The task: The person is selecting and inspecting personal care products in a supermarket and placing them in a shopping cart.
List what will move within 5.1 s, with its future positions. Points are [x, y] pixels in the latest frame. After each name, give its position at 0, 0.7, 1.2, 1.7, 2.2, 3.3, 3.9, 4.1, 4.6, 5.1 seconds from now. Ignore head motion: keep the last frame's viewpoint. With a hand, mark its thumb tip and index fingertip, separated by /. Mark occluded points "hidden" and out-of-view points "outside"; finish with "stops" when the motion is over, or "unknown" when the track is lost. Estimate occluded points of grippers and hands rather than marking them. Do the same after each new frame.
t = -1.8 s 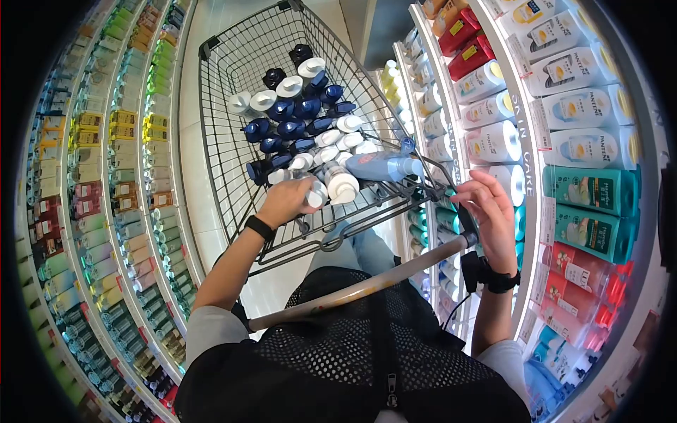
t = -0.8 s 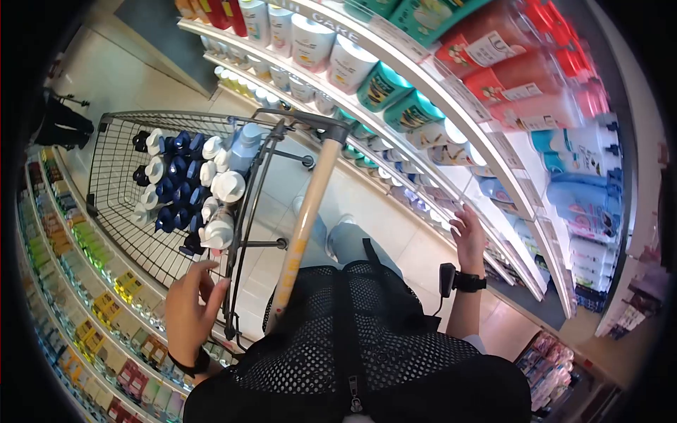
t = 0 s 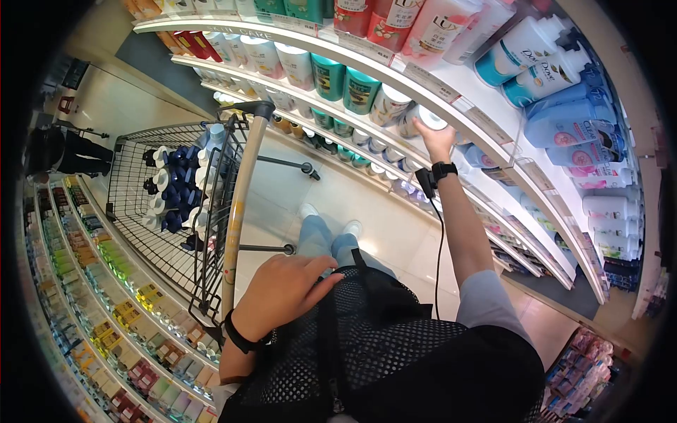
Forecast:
white LUX pump bottle with blue label: [421, 121] [481, 249] [443, 225] [449, 226] [461, 246] [449, 249] [452, 248] [454, 251] [449, 260] [445, 254]
left hand: [336, 277]/[328, 266] [423, 302]/[445, 216] [399, 266]/[422, 209] [408, 230]/[404, 141] [401, 268]/[413, 187] unknown
right hand: [414, 117]/[434, 107] [530, 264]/[516, 190] [469, 284]/[463, 222] [468, 265]/[455, 213] [474, 285]/[482, 229] [471, 292]/[474, 230] [477, 283]/[481, 224] [482, 283]/[482, 223] [478, 298]/[476, 228] [477, 288]/[476, 221]

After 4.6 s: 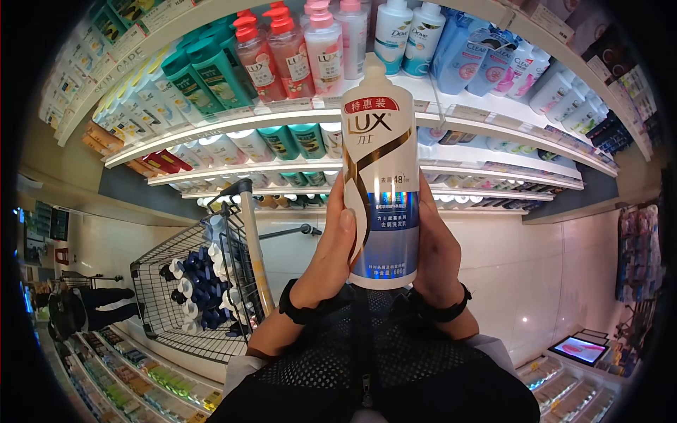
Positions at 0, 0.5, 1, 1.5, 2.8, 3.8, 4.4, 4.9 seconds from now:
white LUX pump bottle with blue label: [381, 185] [373, 180] [373, 180] [374, 179] [379, 176] [373, 172] [370, 161] [335, 172]
left hand: [349, 210]/[341, 168] [334, 196]/[339, 165] [334, 201]/[339, 164] [333, 210]/[335, 161] [337, 200]/[339, 161] [335, 189]/[342, 160] [334, 183]/[328, 152] [314, 207]/[343, 175]
right hand: [428, 201]/[407, 166] [419, 193]/[400, 161] [424, 193]/[402, 160] [425, 196]/[410, 159] [420, 194]/[407, 159] [416, 182]/[400, 156] [400, 175]/[398, 141] [401, 194]/[370, 159]

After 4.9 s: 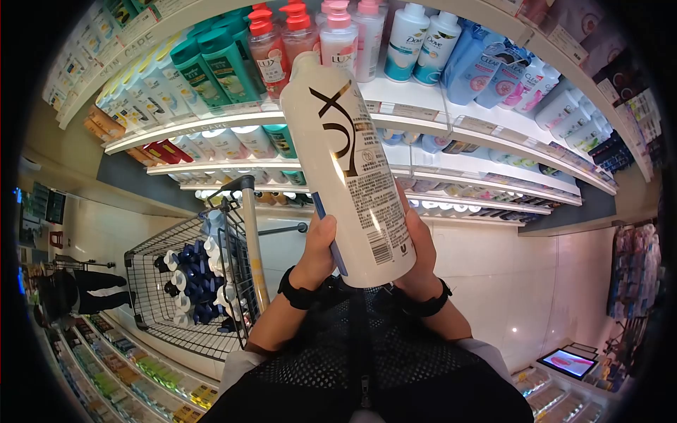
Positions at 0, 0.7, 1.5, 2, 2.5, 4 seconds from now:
white LUX pump bottle with blue label: [347, 178] [385, 186] [390, 190] [386, 191] [383, 184] [391, 178]
left hand: [325, 213]/[353, 181] [336, 210]/[338, 167] unknown
right hand: [414, 205]/[382, 167] [428, 205]/[413, 171] [432, 213]/[412, 177] [431, 214]/[410, 176] [427, 207]/[407, 171] [440, 191]/[404, 170]

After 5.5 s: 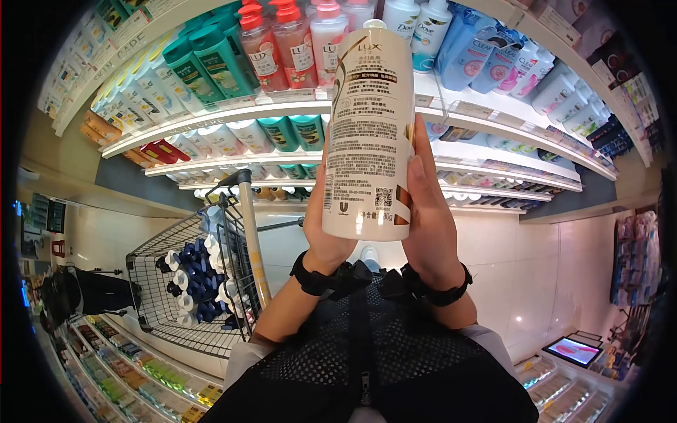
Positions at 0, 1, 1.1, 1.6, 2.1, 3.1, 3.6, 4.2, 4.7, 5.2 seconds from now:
white LUX pump bottle with blue label: [369, 137] [383, 149] [384, 148] [385, 153] [384, 163] [148, 307] [212, 316] [219, 310] [230, 320] [231, 322]
left hand: [310, 172]/[337, 141] [357, 178]/[336, 125] unknown
right hand: [421, 153]/[413, 119] [432, 176]/[403, 154] [432, 175]/[402, 155] [439, 170]/[404, 154] [426, 181]/[394, 150] [172, 285]/[156, 270] [185, 240]/[178, 238] [174, 277]/[171, 276] [172, 284]/[171, 282] [190, 258]/[185, 256]

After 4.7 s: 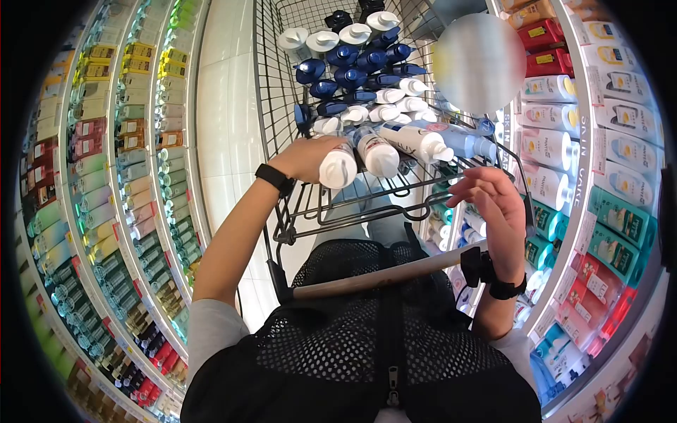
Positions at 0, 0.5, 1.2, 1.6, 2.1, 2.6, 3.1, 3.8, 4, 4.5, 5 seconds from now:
white LUX pump bottle with blue label: [521, 265] [521, 265] [521, 265] [518, 266] [496, 314] [499, 363] [503, 370] [499, 371] [498, 376] [503, 377] [508, 372]
left hand: [330, 179]/[345, 141] [315, 180]/[327, 159] [441, 369]/[449, 364] [447, 351]/[453, 347] [461, 337]/[475, 329] [485, 398]/[517, 372] [500, 407]/[518, 385] [510, 406]/[527, 381] [510, 408]/[527, 384] [521, 407]/[529, 390] [529, 394]/[526, 390]
right hand: [477, 192]/[469, 169] [509, 253]/[510, 231] [497, 319]/[501, 312] [528, 280]/[533, 278] [498, 333]/[520, 340] [506, 407]/[519, 385] [499, 411]/[509, 390] [493, 412]/[507, 396] [493, 417]/[508, 401] [497, 419]/[511, 403] [502, 417]/[515, 402]

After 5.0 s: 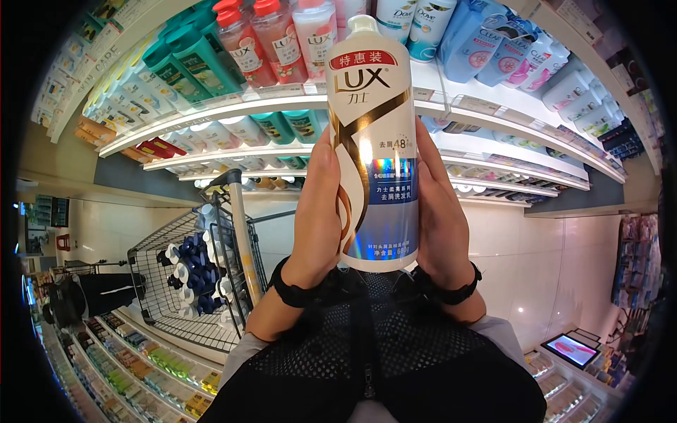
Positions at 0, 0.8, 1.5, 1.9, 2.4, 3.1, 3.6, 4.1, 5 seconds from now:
white LUX pump bottle with blue label: [374, 153] [366, 146] [350, 130] [353, 120] [435, 116] [422, 125] [414, 161] [399, 180] [344, 198]
left hand: [315, 147]/[351, 129] [328, 136]/[354, 119] [330, 135]/[323, 107] [339, 131]/[325, 105] [439, 124]/[405, 97] [408, 147]/[397, 108] [351, 147]/[391, 137] [340, 166]/[373, 138] [298, 193]/[335, 182]
right hand: [426, 162]/[413, 123] [417, 145]/[401, 115] [395, 130]/[386, 101] [402, 117]/[387, 90] [461, 132]/[456, 99] [423, 182]/[431, 142] [452, 212]/[452, 154] [439, 244]/[449, 170] unknown

